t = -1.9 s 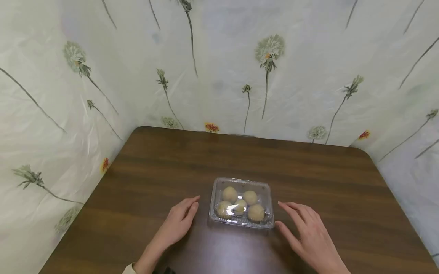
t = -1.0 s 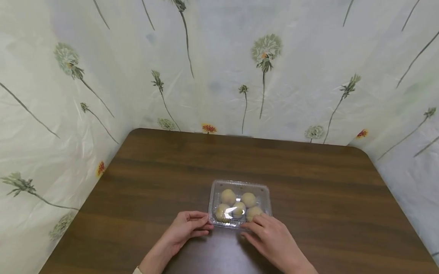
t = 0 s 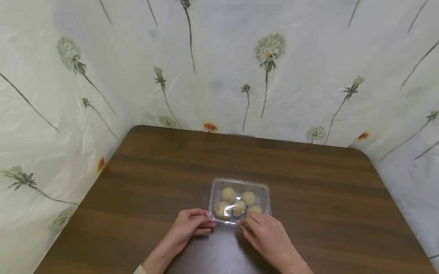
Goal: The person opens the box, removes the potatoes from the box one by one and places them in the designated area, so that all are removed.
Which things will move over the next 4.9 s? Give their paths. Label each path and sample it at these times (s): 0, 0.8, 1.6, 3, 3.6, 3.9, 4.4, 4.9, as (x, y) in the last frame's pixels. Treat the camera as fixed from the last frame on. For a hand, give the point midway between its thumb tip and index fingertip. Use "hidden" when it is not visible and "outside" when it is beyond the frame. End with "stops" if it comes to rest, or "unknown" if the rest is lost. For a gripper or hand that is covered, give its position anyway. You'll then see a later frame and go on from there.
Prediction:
clear plastic clamshell box: (240, 202) (239, 202) (240, 201) (240, 190) stops
right hand: (250, 222) (251, 222) (255, 207) (263, 208) (263, 211) (263, 213) (257, 213) (253, 211)

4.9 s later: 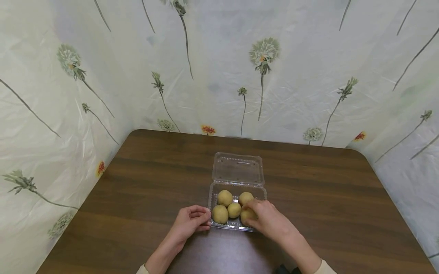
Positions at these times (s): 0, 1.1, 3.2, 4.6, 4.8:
yellow potato: (248, 217) (248, 216) (257, 212) (278, 196) (278, 195)
right hand: (251, 212) (251, 212) (265, 205) (286, 190) (286, 189)

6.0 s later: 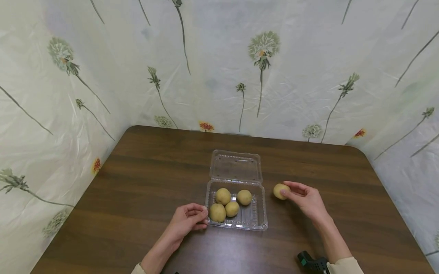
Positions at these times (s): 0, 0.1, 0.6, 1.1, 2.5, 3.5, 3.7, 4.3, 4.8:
right hand: (289, 185) (289, 184) (288, 182) (288, 180) (289, 178) (292, 178) (294, 179) (300, 184) (300, 188)

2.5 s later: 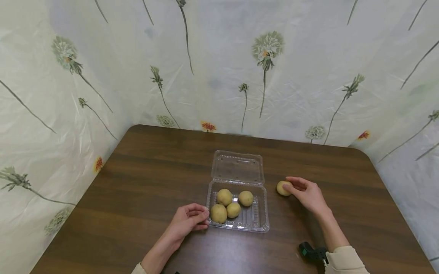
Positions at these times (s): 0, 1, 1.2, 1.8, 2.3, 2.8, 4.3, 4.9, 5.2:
right hand: (292, 179) (294, 180) (297, 181) (302, 186) (303, 190) (298, 197) (285, 199) (275, 199) (272, 200)

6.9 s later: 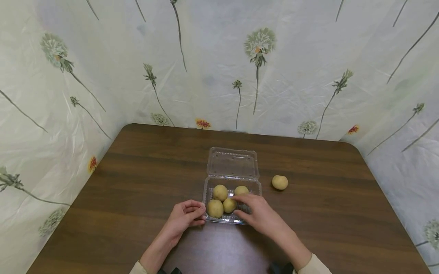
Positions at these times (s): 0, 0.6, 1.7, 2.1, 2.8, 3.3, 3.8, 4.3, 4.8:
small yellow potato: (229, 205) (230, 206) (231, 208) (232, 208) (233, 209) (236, 208) (239, 206) (242, 205) (249, 202)
right hand: (240, 202) (238, 203) (235, 206) (236, 204) (238, 205) (241, 204) (246, 201) (250, 199) (257, 197)

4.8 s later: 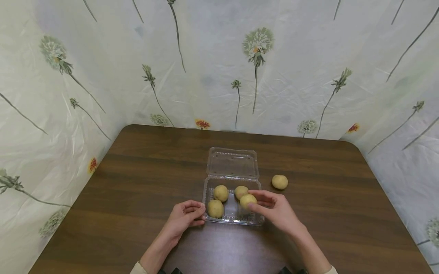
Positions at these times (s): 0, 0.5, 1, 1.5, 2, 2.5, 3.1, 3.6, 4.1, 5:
small yellow potato: (248, 202) (253, 199) (257, 198) (261, 198) (265, 198) (269, 199) (275, 199) (280, 198) (285, 197) (290, 196)
right hand: (256, 196) (261, 194) (265, 193) (269, 193) (273, 193) (277, 193) (283, 193) (289, 193) (293, 192) (299, 190)

